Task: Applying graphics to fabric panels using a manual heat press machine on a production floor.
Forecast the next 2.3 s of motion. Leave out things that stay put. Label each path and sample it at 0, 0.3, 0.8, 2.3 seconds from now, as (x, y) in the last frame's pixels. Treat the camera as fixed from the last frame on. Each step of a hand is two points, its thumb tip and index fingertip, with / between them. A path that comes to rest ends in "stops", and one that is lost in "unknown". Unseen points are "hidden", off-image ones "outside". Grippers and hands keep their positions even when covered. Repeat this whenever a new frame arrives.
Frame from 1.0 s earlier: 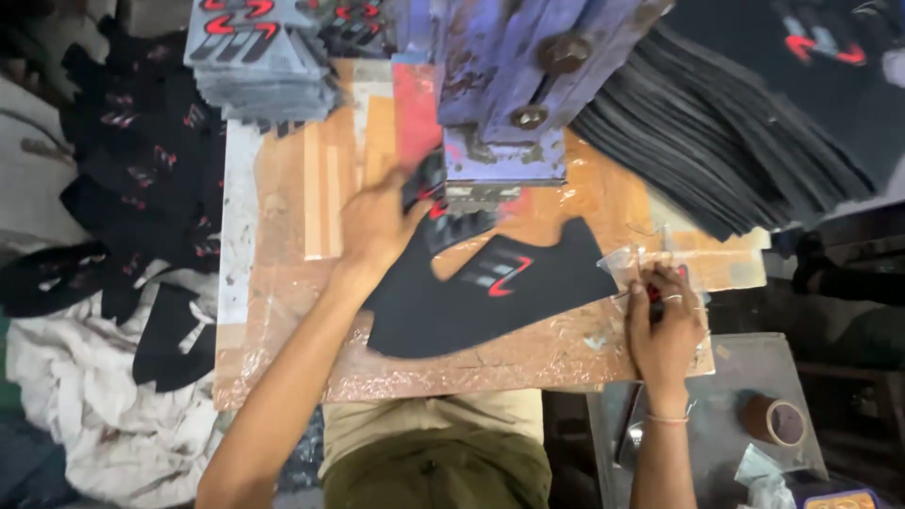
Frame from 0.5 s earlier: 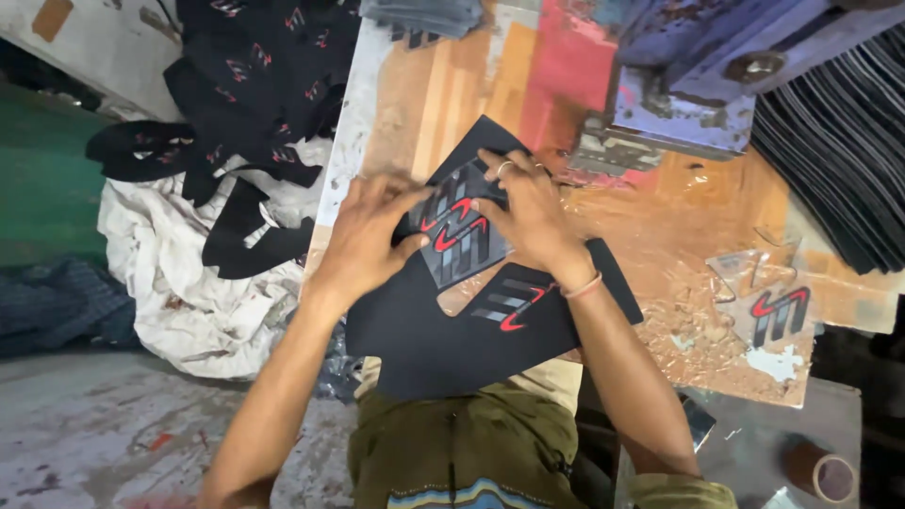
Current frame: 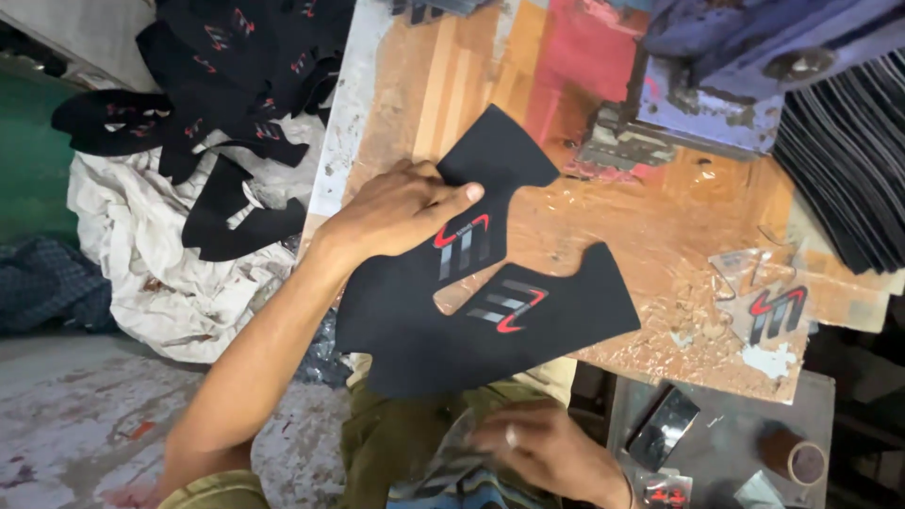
black fabric shoe panel with logos: (445, 304) (460, 300) (243, 226) hidden
clear transfer film with red and grey logo: (460, 455) (575, 324) (614, 291) (595, 291)
left hand: (473, 196)/(458, 215) (438, 276)/(414, 184) (156, 208)/(145, 174) (508, 222)/(525, 164)
right hand: (490, 455)/(481, 446) (626, 348)/(630, 349) (643, 316)/(654, 300) (629, 308)/(640, 306)

